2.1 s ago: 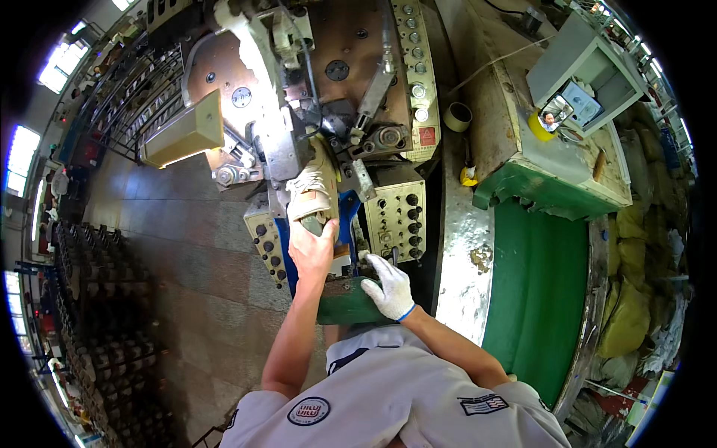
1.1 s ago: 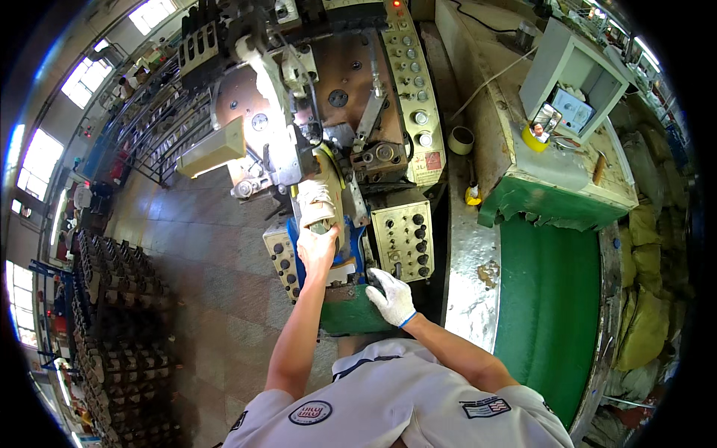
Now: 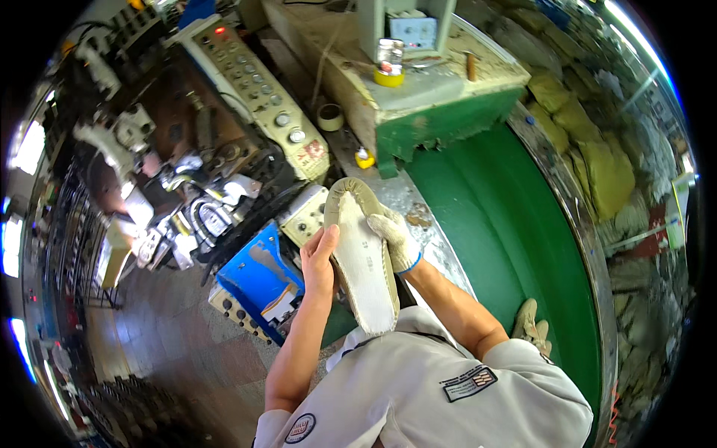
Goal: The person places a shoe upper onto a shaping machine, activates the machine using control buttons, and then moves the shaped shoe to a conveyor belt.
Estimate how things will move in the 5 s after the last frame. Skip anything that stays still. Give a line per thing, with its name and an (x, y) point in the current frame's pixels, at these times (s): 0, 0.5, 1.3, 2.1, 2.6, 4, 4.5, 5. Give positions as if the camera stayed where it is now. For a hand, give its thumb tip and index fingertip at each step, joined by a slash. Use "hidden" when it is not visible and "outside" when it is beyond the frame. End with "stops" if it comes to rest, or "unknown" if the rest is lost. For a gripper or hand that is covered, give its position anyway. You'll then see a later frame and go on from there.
beige lace-up shoe upper on a last: (361, 255) (512, 274) (525, 318) stops
left hand: (330, 228)/(342, 224) (290, 284)/(282, 278) (292, 288)/(287, 285) (301, 283)/(298, 279) (308, 279)/(304, 276) (305, 278)/(304, 278) (306, 280)/(303, 280) (295, 281)/(296, 283)
right hand: (372, 219)/(353, 202) (493, 256)/(506, 259) (373, 247)/(375, 241) (309, 299)/(308, 287) (317, 293)/(315, 287) (315, 292)/(312, 286) (313, 294)/(312, 288) (306, 297)/(303, 287)

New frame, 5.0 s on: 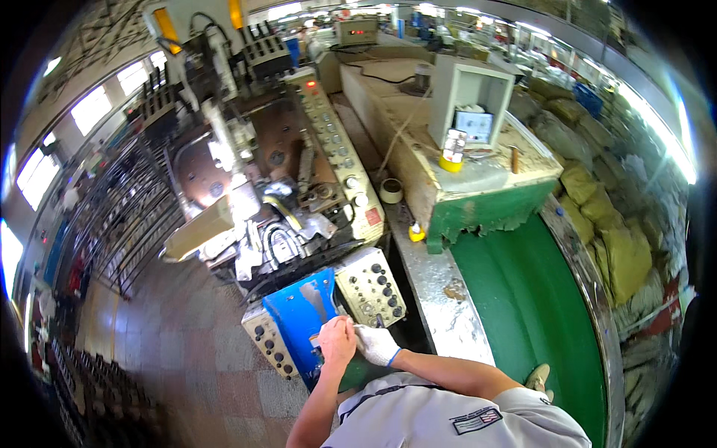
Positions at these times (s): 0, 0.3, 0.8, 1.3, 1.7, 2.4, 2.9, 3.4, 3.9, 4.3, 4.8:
right hand: (353, 338)/(351, 330) (350, 339)/(349, 331) (349, 340)/(348, 331) (349, 340)/(348, 331) (349, 340)/(347, 331) (350, 341)/(349, 332) (350, 340)/(349, 331) (351, 340)/(350, 332) (352, 340)/(351, 333) (354, 340)/(356, 332) (361, 325)/(368, 303)

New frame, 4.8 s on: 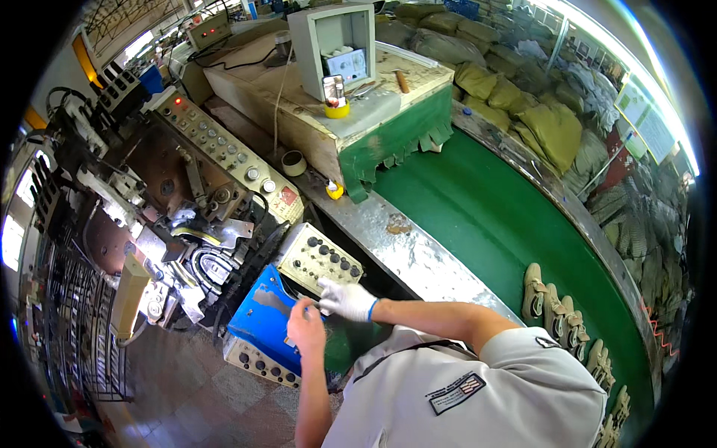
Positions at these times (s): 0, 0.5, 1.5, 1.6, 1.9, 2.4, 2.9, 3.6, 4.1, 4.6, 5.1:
beige lace-up shoe upper on a last: hidden hidden (436, 146) (436, 146) (436, 146) (437, 144) (419, 164) (277, 270) (232, 281) (224, 281) (225, 283)
left hand: (311, 306)/(306, 298) (352, 209)/(344, 150) (306, 316)/(293, 321) (306, 317)/(293, 323) (301, 319)/(299, 327) (297, 335)/(295, 345) (304, 320)/(300, 329) (261, 286)/(266, 283) (228, 302)/(217, 297) (232, 302)/(246, 293) (230, 301)/(245, 293)
right hand: (326, 303)/(321, 279) (339, 201)/(324, 172) (432, 220)/(433, 222) (433, 217)/(434, 217) (437, 174)/(448, 176) (441, 152)/(441, 152) (443, 204)/(428, 204) (298, 259)/(292, 269) (248, 261)/(245, 263) (242, 263)/(240, 273) (245, 262)/(245, 275)

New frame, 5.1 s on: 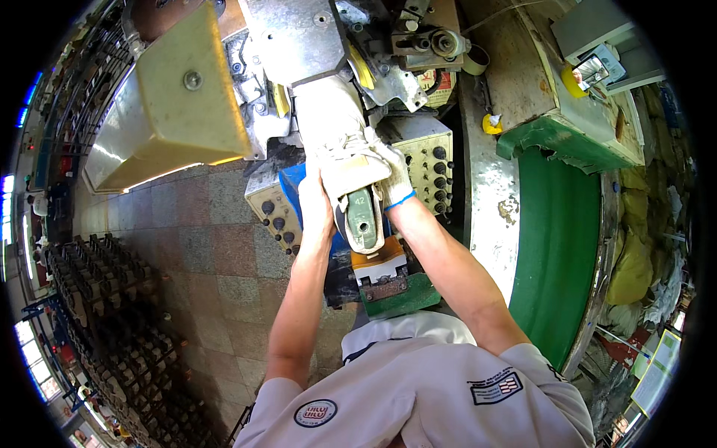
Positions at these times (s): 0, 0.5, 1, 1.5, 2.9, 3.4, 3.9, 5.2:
beige lace-up shoe upper on a last: (342, 159) (345, 158) (362, 185) (370, 178) (476, 249) (517, 272) (535, 265) (534, 310)
left hand: (312, 162)/(335, 158) (316, 161)/(339, 154) (357, 202)/(319, 178) (378, 193)/(334, 170) (413, 255)/(437, 244) (511, 242)/(505, 222) (469, 231)/(460, 213) (398, 258)/(395, 253)
right hand: (372, 130)/(355, 141) (371, 131)/(357, 147) (434, 218)/(425, 204) (407, 273)/(414, 236) (539, 208)/(493, 185) (554, 257)/(534, 215) (556, 248)/(548, 231) (510, 143)/(513, 147)

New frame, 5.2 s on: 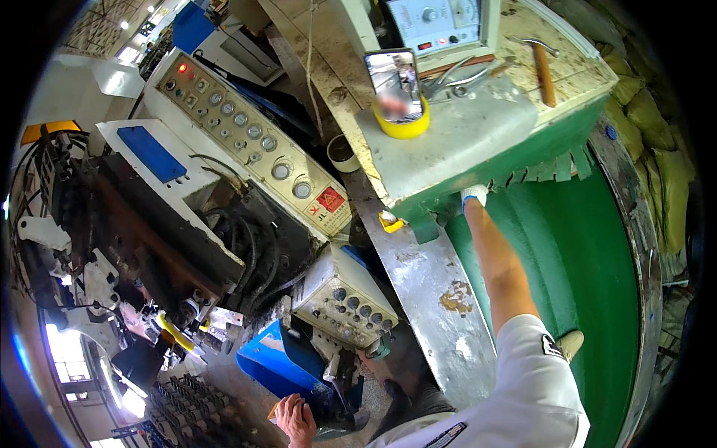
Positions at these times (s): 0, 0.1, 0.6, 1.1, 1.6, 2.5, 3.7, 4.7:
beige lace-up shoe upper on a last: hidden hidden (482, 252) (347, 352) (275, 357) (264, 334) (246, 360) hidden
beige lace-up shoe upper on a last: hidden hidden (561, 173) (561, 173) (561, 173) (561, 173) (561, 173) (580, 190)
left hand: (306, 406)/(303, 403) (307, 406)/(304, 403) (310, 409)/(304, 405) (274, 372)/(282, 358) (227, 369)/(224, 357) (236, 358)/(246, 348) (235, 392)/(230, 380) (234, 380)/(227, 380)
right hand: (460, 191)/(467, 191) (461, 189)/(468, 190) (474, 222)/(465, 223) (336, 359)/(326, 351) (244, 360)/(246, 348) (239, 339)/(239, 338) (394, 326)/(393, 323) (554, 180)/(561, 196)

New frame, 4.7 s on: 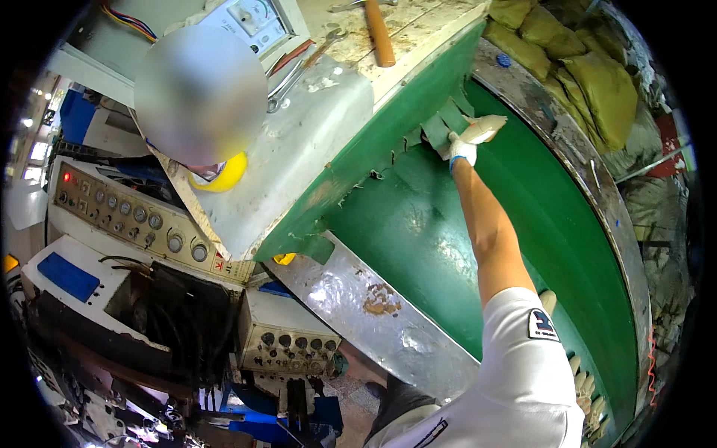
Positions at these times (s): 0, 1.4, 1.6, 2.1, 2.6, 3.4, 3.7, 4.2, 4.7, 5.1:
beige lace-up shoe upper on a last: hidden (274, 425) (274, 425) (274, 425) (274, 425) (274, 425) (294, 408) outside outside (450, 357)
beige lace-up shoe upper on a last: (481, 131) outside outside outside outside outside outside outside outside outside
left hand: (226, 447)/outside (226, 441)/(224, 433) (215, 436)/(211, 430) (211, 435)/(209, 425) (225, 425)/(225, 414) (264, 430)/(266, 424) (310, 413)/(306, 415) outside outside (229, 437)/(214, 436)
right hand: (448, 131)/(463, 144) (242, 434)/(239, 422) (225, 433)/(221, 419) (209, 423)/(208, 415) (211, 415)/(213, 408) (241, 408)/(238, 395) (283, 409)/(282, 391) (274, 434)/(270, 415) outside (434, 337)/(436, 331)

